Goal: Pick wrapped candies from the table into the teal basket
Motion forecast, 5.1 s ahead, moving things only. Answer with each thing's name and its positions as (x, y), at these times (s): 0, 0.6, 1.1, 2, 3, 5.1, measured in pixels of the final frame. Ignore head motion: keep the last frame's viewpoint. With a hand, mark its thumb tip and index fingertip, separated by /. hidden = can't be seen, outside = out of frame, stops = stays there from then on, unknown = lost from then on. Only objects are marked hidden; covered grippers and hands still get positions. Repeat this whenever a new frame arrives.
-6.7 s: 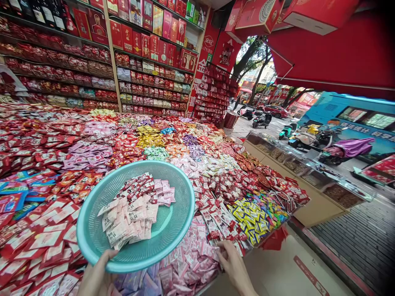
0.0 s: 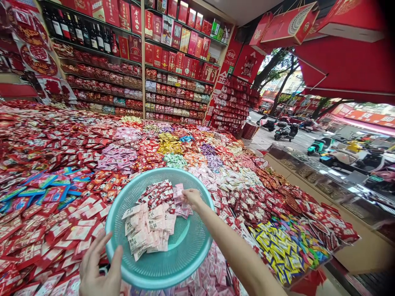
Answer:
pink wrapped candy: hidden hidden hidden (225, 261) (195, 264) (189, 220)
left hand: (121, 246)/(111, 233) (133, 244)/(109, 236) (141, 243)/(117, 233) (140, 243)/(118, 234) (180, 264)/(180, 270) (176, 257)/(175, 246)
right hand: (180, 190)/(184, 191) (186, 191)/(189, 190) (235, 284)/(234, 284) (231, 252)/(232, 260) (206, 249)/(205, 253) (193, 207)/(195, 214)

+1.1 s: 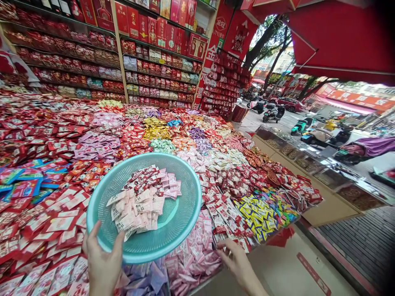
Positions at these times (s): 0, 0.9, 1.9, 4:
pink wrapped candy: hidden (207, 232) (176, 239) (173, 201)
left hand: (124, 227)/(98, 222) (122, 228)/(99, 222) (161, 241)/(163, 246) (158, 236)/(159, 225)
right hand: (218, 249)/(217, 249) (212, 224)/(214, 230) (186, 225)/(187, 228) (176, 189)/(179, 195)

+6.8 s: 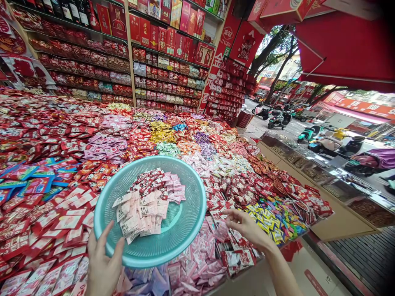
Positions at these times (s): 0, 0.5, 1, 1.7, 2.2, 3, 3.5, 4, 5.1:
pink wrapped candy: (222, 230) (202, 213) (188, 188) hidden hidden hidden hidden hidden hidden
pink wrapped candy: hidden hidden hidden hidden hidden hidden (212, 240) (203, 238) (185, 184)
right hand: (225, 221)/(222, 215) (206, 201)/(205, 197) (191, 179)/(184, 177) (184, 174)/(178, 173) (194, 185)/(189, 179) (212, 271)/(208, 276) (220, 229)/(220, 234) (210, 224)/(212, 231) (191, 176)/(185, 178)

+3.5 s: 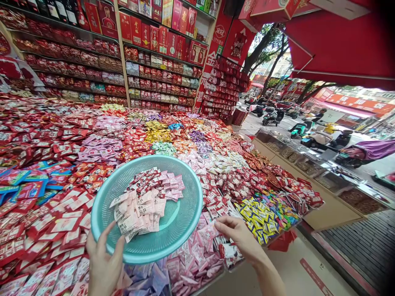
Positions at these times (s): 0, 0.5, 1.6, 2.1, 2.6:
pink wrapped candy: (208, 233) (199, 231) (181, 182) hidden hidden
right hand: (215, 222)/(215, 227) (206, 218)/(208, 224) (187, 173)/(181, 176) (176, 169)/(170, 170) (182, 182)/(176, 180)

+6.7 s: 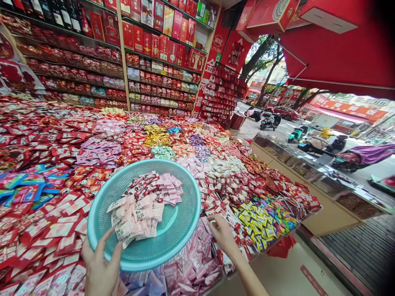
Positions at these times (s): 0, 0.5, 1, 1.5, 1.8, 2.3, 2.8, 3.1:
pink wrapped candy: hidden hidden (199, 237) (189, 196) (175, 181) hidden hidden hidden
right hand: (209, 217)/(207, 216) (193, 235)/(191, 230) (200, 225)/(202, 230) (192, 185)/(192, 188) (175, 174)/(173, 176) (171, 171)/(169, 173) (207, 213)/(202, 212) (208, 257)/(198, 238)

